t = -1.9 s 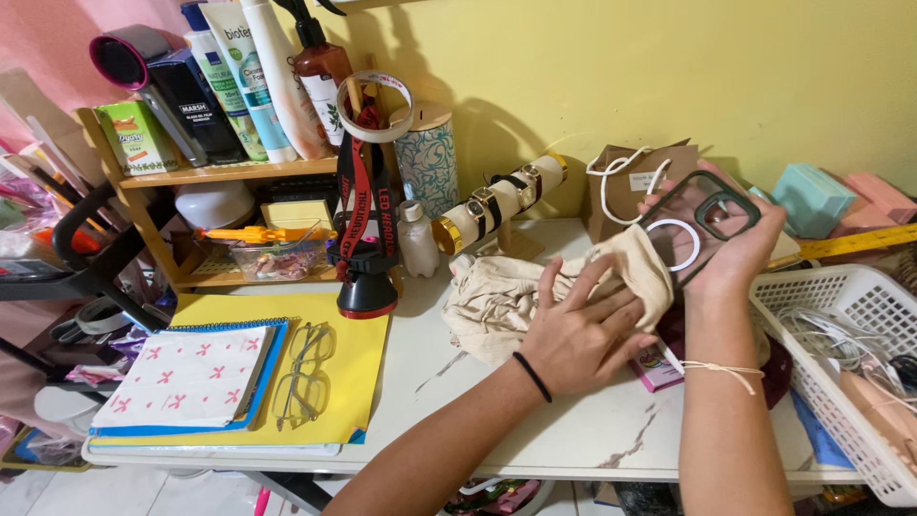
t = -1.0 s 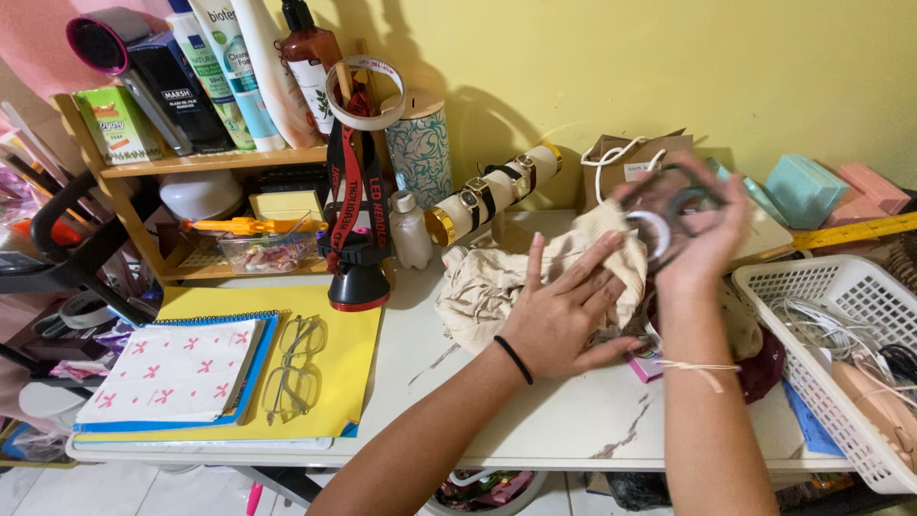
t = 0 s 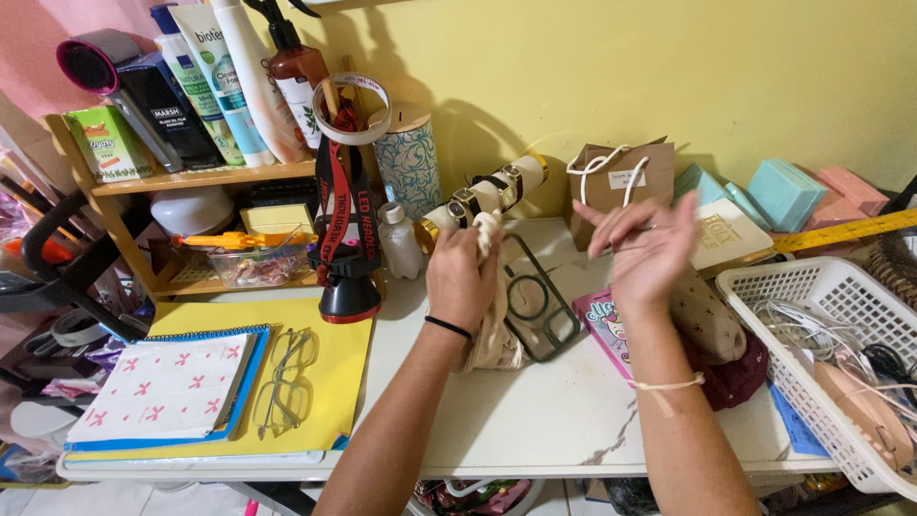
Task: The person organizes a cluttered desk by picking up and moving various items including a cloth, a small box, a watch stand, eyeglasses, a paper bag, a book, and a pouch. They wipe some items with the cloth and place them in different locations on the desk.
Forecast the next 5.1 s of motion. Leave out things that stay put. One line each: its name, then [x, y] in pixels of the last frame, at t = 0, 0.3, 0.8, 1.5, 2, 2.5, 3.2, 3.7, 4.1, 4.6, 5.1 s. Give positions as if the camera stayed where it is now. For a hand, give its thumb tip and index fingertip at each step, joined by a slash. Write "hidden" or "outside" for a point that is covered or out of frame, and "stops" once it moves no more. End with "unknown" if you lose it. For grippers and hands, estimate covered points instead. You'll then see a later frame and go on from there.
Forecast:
clear phone case with dark green rim: [534, 298] [534, 298] [534, 298] [534, 298] [534, 298] [534, 298] [534, 298] [534, 298] [534, 298] [527, 294] [556, 275]
cream cloth: [490, 301] [497, 286] [489, 286] [485, 280] [485, 285] [476, 298] [476, 283] [473, 277] [473, 275] [466, 271] [491, 288]
left hand: [498, 234]/[485, 239] [490, 226]/[502, 221] [480, 223]/[496, 221] [483, 224]/[494, 224] [492, 236]/[500, 231] [444, 215]/[468, 225] [431, 218]/[452, 204] [429, 221]/[437, 195] [433, 220]/[443, 199] [417, 225]/[436, 209] [585, 295]/[557, 228]
right hand: [699, 202]/[625, 240] [487, 318]/[523, 307] [452, 334]/[498, 314] [458, 333]/[499, 323] [461, 327]/[499, 318] [470, 279]/[471, 221] [489, 262]/[493, 206] [494, 258]/[498, 206] [495, 264]/[495, 208] [510, 274]/[543, 219] [585, 201]/[535, 202]

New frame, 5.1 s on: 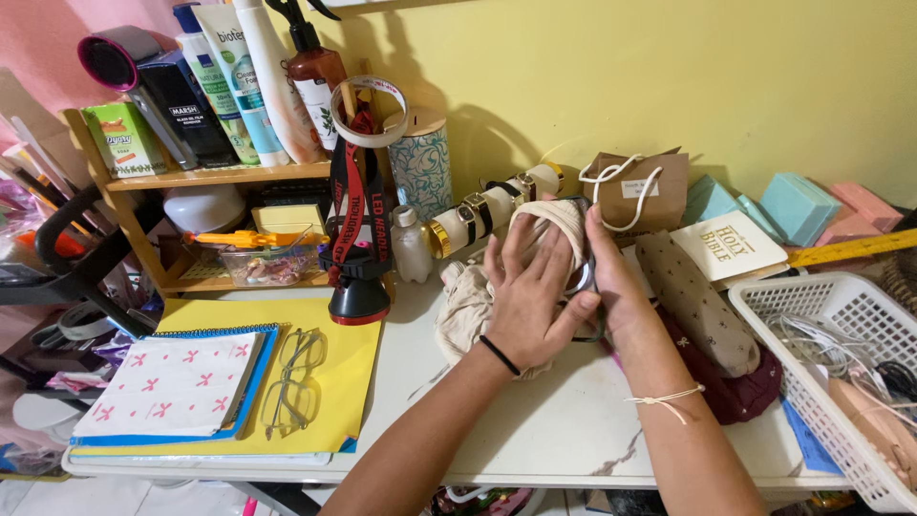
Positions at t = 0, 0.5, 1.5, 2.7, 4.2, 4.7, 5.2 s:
clear phone case with dark green rim: [582, 275] [586, 256] [549, 248] [602, 193] [175, 356] [160, 375] [160, 375]
cream cloth: [502, 287] [501, 285] [511, 314] [511, 314] [511, 314] [511, 314] [508, 330]
left hand: [596, 296]/[568, 228] [601, 296]/[560, 226] [491, 207]/[488, 236] [589, 283]/[568, 287] [113, 351]/[140, 354] [89, 354]/[85, 352] [438, 325]/[435, 309]
right hand: [597, 202]/[545, 202] [620, 192]/[574, 185] [607, 213]/[573, 221] [680, 186]/[629, 184] [193, 411]/[206, 368] [195, 413]/[217, 347] [486, 311]/[491, 305]

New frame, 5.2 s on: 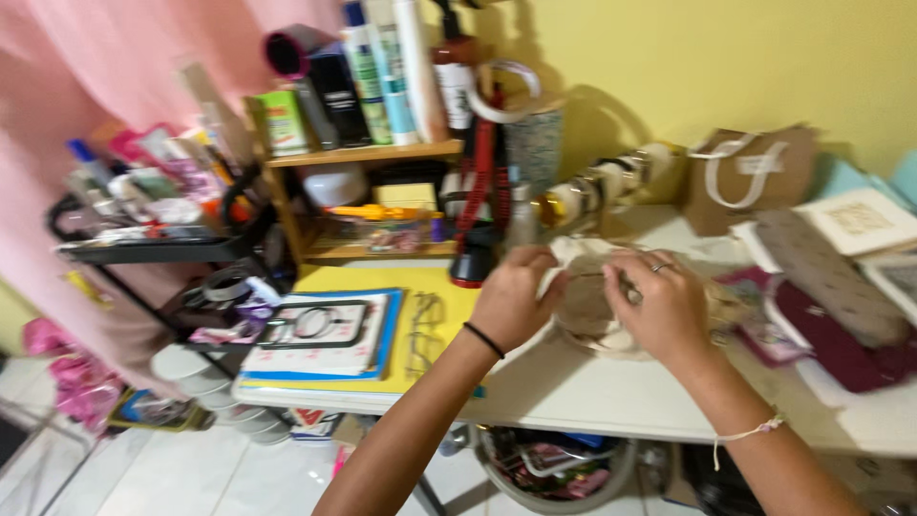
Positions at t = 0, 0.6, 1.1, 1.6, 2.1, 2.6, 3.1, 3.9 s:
cream cloth: [609, 301] [610, 276] [611, 284] [606, 281] [611, 292] [593, 310] [582, 321] [560, 303]
watch stand with watches: [609, 183] [609, 183] [609, 183] [609, 183] [609, 183] [609, 183] [588, 187] [785, 126]
left hand: [562, 281]/[559, 267] [670, 268]/[668, 257] [684, 275]/[668, 263] [641, 224]/[624, 234] [637, 225]/[629, 243] [633, 257]/[603, 255] [607, 278]/[583, 270] [630, 265]/[583, 235]
right hand: [608, 270]/[611, 266] [744, 295]/[766, 266] [754, 286]/[767, 266] [683, 304]/[718, 248] [682, 304]/[701, 260] [660, 243]/[660, 207] [582, 221]/[580, 208] [755, 169]/[766, 166]

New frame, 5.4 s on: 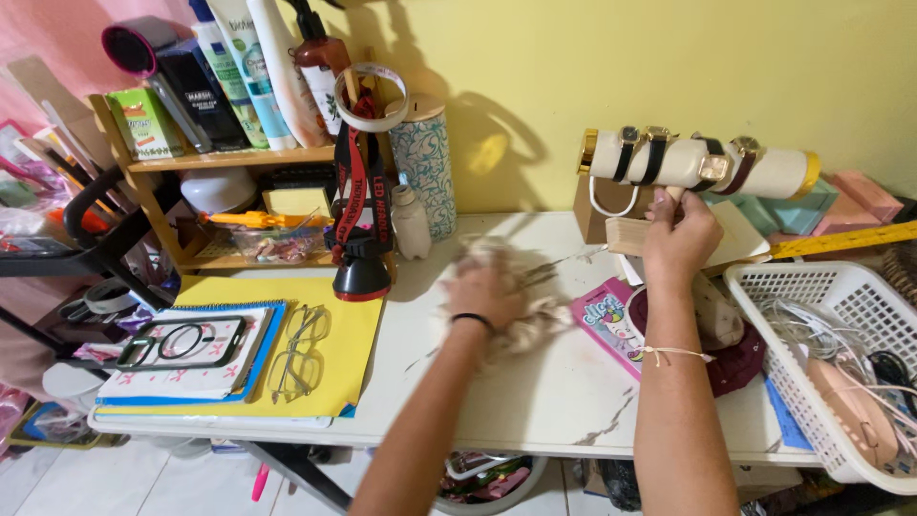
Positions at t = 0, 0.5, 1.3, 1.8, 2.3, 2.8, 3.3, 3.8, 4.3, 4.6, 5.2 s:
cream cloth: [504, 298] [525, 305] [562, 267] [479, 286] [519, 375] [499, 346] [501, 338] [503, 329] stops
watch stand with watches: [698, 165] [681, 160] [654, 158] [668, 156] [658, 155] [519, 198] [540, 180] [541, 180] [534, 181] [525, 180] [525, 180]
left hand: [520, 283]/[500, 245] [528, 260]/[483, 246] [578, 236]/[562, 229] [466, 246]/[475, 251] [544, 333]/[547, 303] [491, 278]/[476, 282] [492, 265]/[475, 265] [493, 261]/[477, 262] stops
right hand: [660, 192]/[660, 201] [649, 191]/[655, 202] [635, 191]/[645, 197] [643, 191]/[655, 189] [630, 186]/[626, 193] [514, 227]/[526, 223] [522, 203]/[531, 202] [539, 227]/[563, 198] [549, 232]/[553, 230] [520, 206]/[537, 161] [610, 128]/[615, 109]

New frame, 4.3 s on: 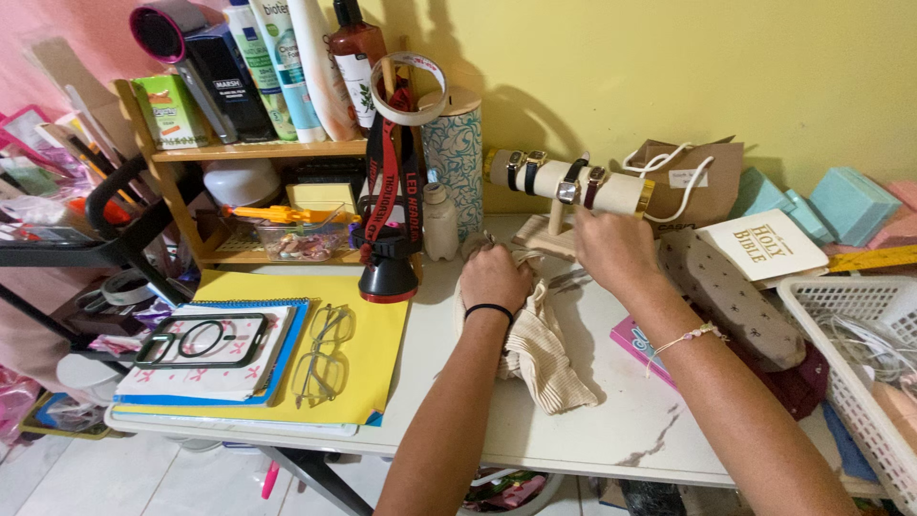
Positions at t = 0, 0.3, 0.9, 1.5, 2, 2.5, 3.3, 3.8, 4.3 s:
cream cloth: [533, 337] [534, 334] [533, 333] [533, 329] [533, 336] [543, 366] [543, 366] [543, 366] [485, 308]
brown paper bag with white handles: [686, 183] [686, 183] [686, 183] [686, 183] [809, 129] [580, 260] [583, 294] [597, 295] [593, 305]
left hand: [526, 264]/[505, 266] [523, 264]/[504, 266] [525, 260]/[504, 261] [524, 263]/[506, 260] [538, 238]/[507, 237] [560, 277]/[513, 195] [610, 357]/[611, 277] [508, 288]/[488, 241] [443, 236]/[443, 236]
right hand: [583, 237]/[586, 235] [555, 209]/[576, 162] [653, 129]/[659, 109] [739, 161]/[747, 165] [861, 107]/[863, 118] [640, 229]/[640, 236] [653, 258]/[641, 246] [668, 258]/[663, 250] [612, 287]/[635, 241]

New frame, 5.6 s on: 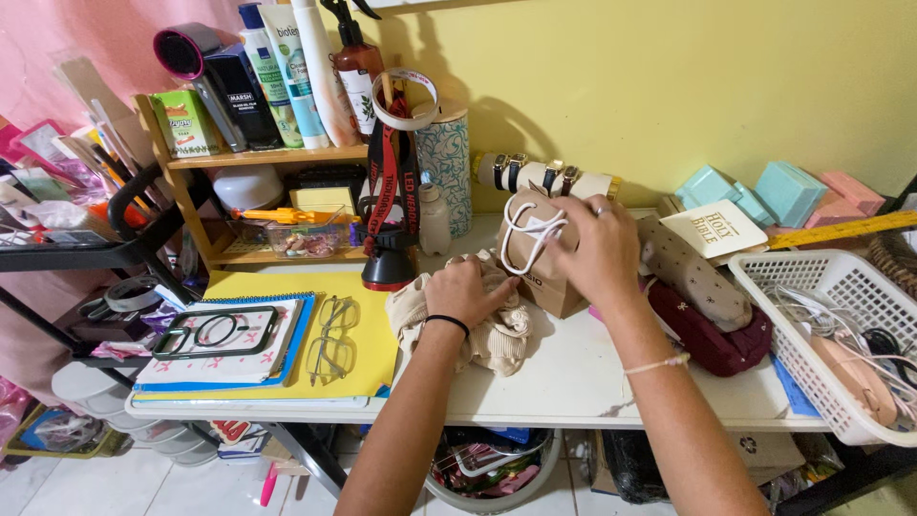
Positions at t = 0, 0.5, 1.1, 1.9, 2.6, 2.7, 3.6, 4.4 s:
cream cloth: [466, 318] [457, 278] [484, 275] [483, 291] [452, 280] [454, 280] [472, 290] [462, 280]
brown paper bag with white handles: [550, 254] [555, 248] [570, 239] [566, 233] [563, 244] [563, 245] [544, 228] [526, 239]
left hand: [518, 282]/[476, 278] [496, 247]/[491, 236] [563, 268]/[537, 213] [548, 297]/[541, 259] [432, 230]/[437, 213] [433, 232]/[438, 213] [566, 274]/[526, 227] [544, 285]/[524, 246]
right hand: [550, 236]/[558, 199] [604, 202]/[588, 204] [604, 207]/[589, 216] [548, 238]/[563, 199] [596, 217]/[592, 206] [597, 219]/[592, 208] [573, 198]/[569, 183] [560, 210]/[556, 223]

